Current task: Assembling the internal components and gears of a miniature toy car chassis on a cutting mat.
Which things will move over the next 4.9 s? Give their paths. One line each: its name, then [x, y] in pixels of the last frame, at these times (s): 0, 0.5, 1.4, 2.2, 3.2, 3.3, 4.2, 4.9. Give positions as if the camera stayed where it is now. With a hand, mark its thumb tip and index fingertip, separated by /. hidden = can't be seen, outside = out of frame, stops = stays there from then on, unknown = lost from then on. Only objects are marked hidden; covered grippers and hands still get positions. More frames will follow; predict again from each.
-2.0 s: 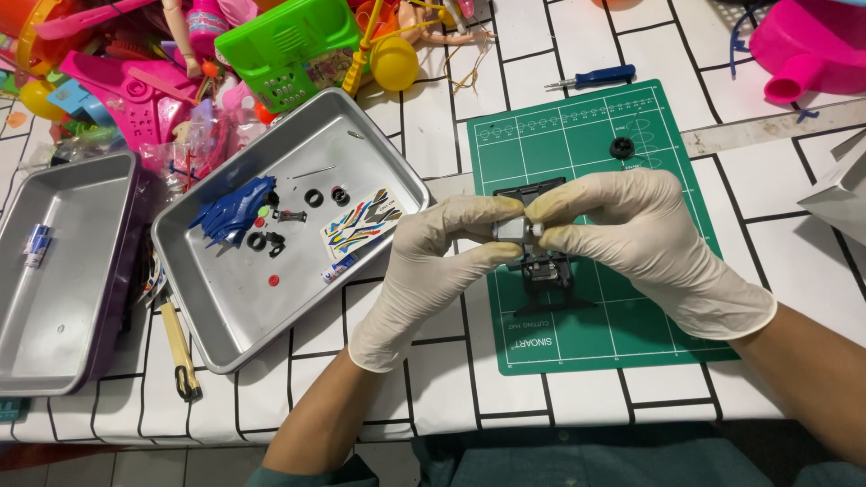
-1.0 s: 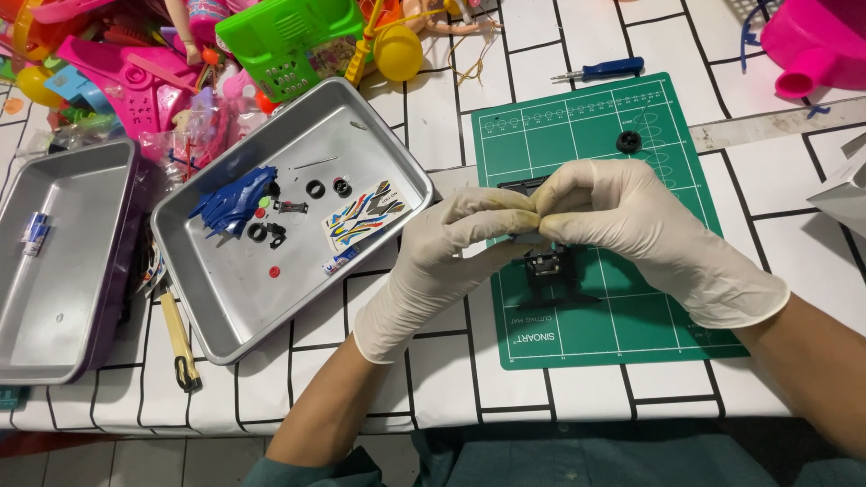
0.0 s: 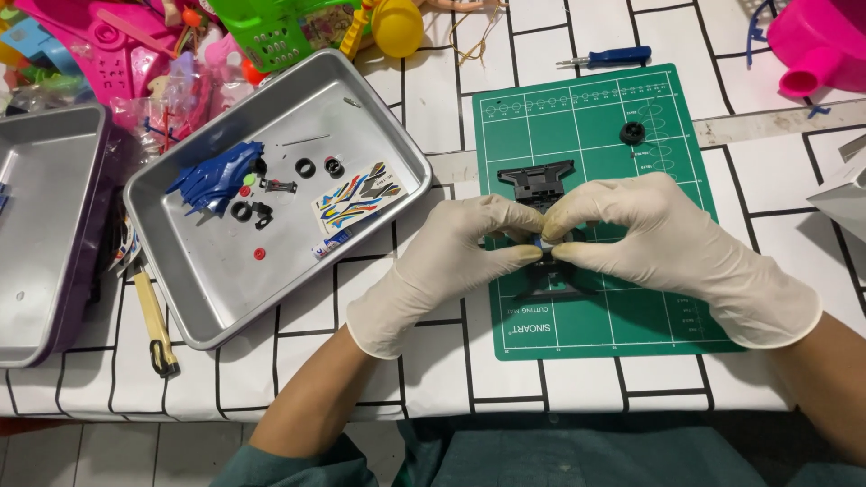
left hand: [538, 256]/[550, 227] [516, 244]/[523, 229] [526, 260]/[535, 245] [529, 256]/[532, 242] [526, 255]/[532, 243] [526, 246]/[530, 237] [551, 267]/[552, 244] [553, 268]/[547, 249]
right hand: [553, 255]/[543, 240] [552, 270]/[544, 255] [549, 265]/[540, 254] [551, 273]/[537, 253] [543, 268]/[537, 255] [554, 270]/[539, 254] [576, 253]/[552, 240] [574, 256]/[554, 242]

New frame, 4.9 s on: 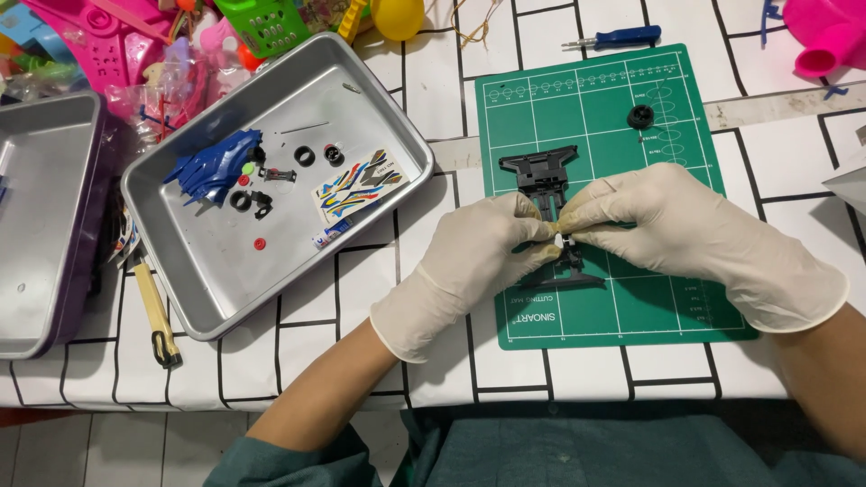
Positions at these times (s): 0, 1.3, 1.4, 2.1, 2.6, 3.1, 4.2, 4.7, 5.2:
left hand: [557, 255]/[551, 236] [536, 242]/[534, 233] [535, 243]/[534, 235] [540, 251]/[545, 231] [539, 250]/[542, 238] [543, 252]/[539, 244] [529, 231]/[525, 212] [231, 166]/[241, 147] [286, 137]/[295, 120]
right hand: [579, 243]/[559, 229] [563, 242]/[552, 237] [562, 244]/[551, 237] [559, 247]/[544, 232] [558, 251]/[555, 242] [554, 257]/[559, 247] [573, 220]/[566, 204] [599, 173]/[601, 158] [600, 169]/[600, 158]

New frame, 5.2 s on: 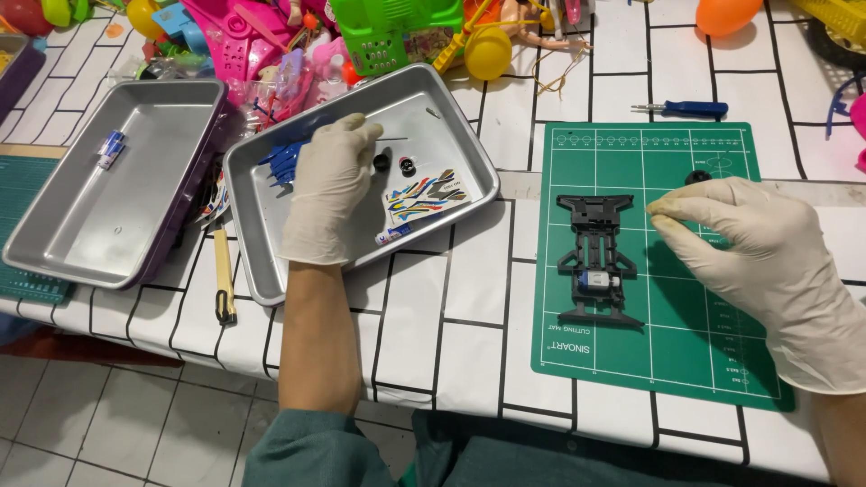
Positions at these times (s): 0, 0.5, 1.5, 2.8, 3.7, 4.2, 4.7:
black wheel hub: [407, 166] [407, 166] [407, 166] [407, 166] [415, 164] [606, 228] [604, 238]
left hand: [371, 144]/[382, 131] [373, 148]/[393, 145] [380, 158]/[394, 155] [623, 254]/[625, 225] [406, 172]/[407, 163] [596, 250]/[611, 211] [599, 263]/[601, 228]
right hand: [655, 218]/[658, 208] [652, 220]/[656, 209] [644, 224]/[647, 220] [633, 254]/[634, 229] [677, 215]/[671, 195] [651, 241]/[642, 225] [628, 264]/[619, 240]

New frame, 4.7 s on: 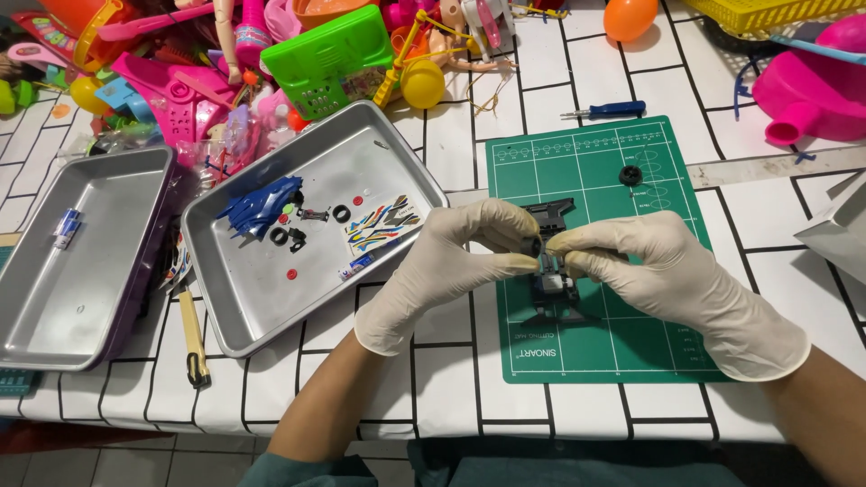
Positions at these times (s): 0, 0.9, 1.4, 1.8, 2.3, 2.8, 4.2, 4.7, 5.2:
black wheel hub: [533, 246] [535, 249] [535, 248] [534, 247] [536, 248] [535, 252] [541, 245] [544, 256] [545, 270]
left hand: [536, 270]/[532, 236] [538, 272]/[541, 235] [536, 272]/[542, 235] [536, 271]/[540, 234] [536, 274]/[539, 235] [532, 262]/[536, 240] [529, 251]/[541, 226] [530, 259]/[551, 244] [540, 271]/[544, 260]
right hand: [568, 266]/[556, 244] [570, 265]/[559, 248] [570, 264]/[562, 247] [572, 261]/[561, 247] [573, 264]/[561, 248] [570, 263]/[555, 249] [565, 254]/[560, 242] [563, 270]/[562, 275] [575, 278]/[558, 283]

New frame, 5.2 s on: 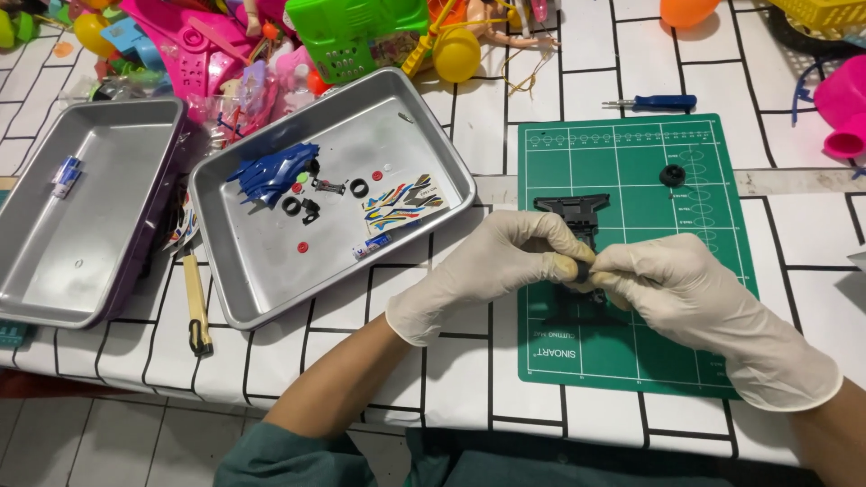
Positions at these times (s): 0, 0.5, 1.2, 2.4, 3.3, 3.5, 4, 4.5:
black wheel hub: [580, 271] [582, 274] [611, 209] [598, 233] [590, 250] stops
black rubber tire: [359, 188] [359, 188] hidden [576, 224] [591, 250] stops
left hand: [575, 272]/[581, 260] [578, 281]/[583, 267] [362, 181]/[355, 162] [563, 235]/[580, 209] [575, 266]/[585, 231] [574, 266]/[582, 230] [573, 263]/[582, 233] [572, 273]/[582, 236]
right hand: [607, 282]/[589, 285] [601, 284]/[587, 288] [627, 228]/[618, 214] [612, 250]/[589, 246] [599, 267]/[589, 252] stops

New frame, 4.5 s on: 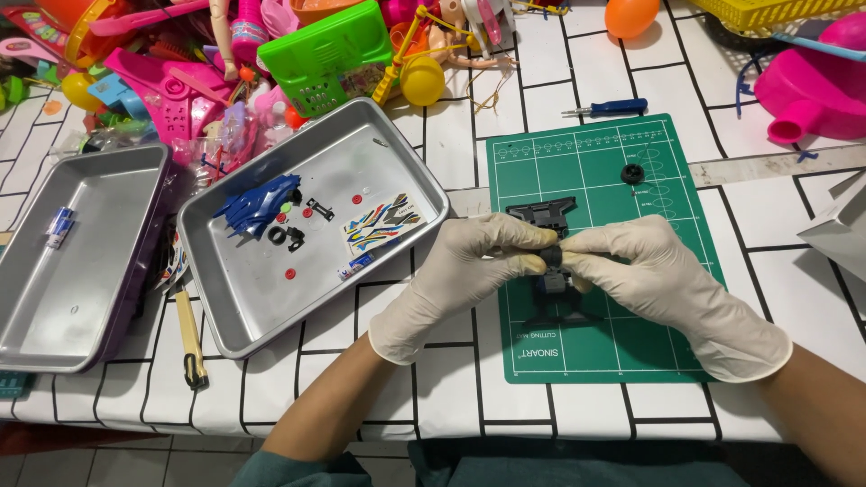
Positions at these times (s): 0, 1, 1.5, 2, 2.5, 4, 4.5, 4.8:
left hand: [540, 274]/[546, 238] [543, 281]/[556, 241] [550, 287]/[553, 244] [542, 281]/[553, 242] [546, 281]/[549, 240] [555, 279]/[552, 253] [558, 276]/[561, 250] [545, 280]/[550, 233]
right hand: [563, 266]/[551, 255] [565, 270]/[560, 274] [566, 269]/[559, 269] [563, 275]/[556, 272] [567, 269]/[560, 266] [561, 272]/[559, 269] [566, 264]/[560, 276] [566, 261]/[574, 287]

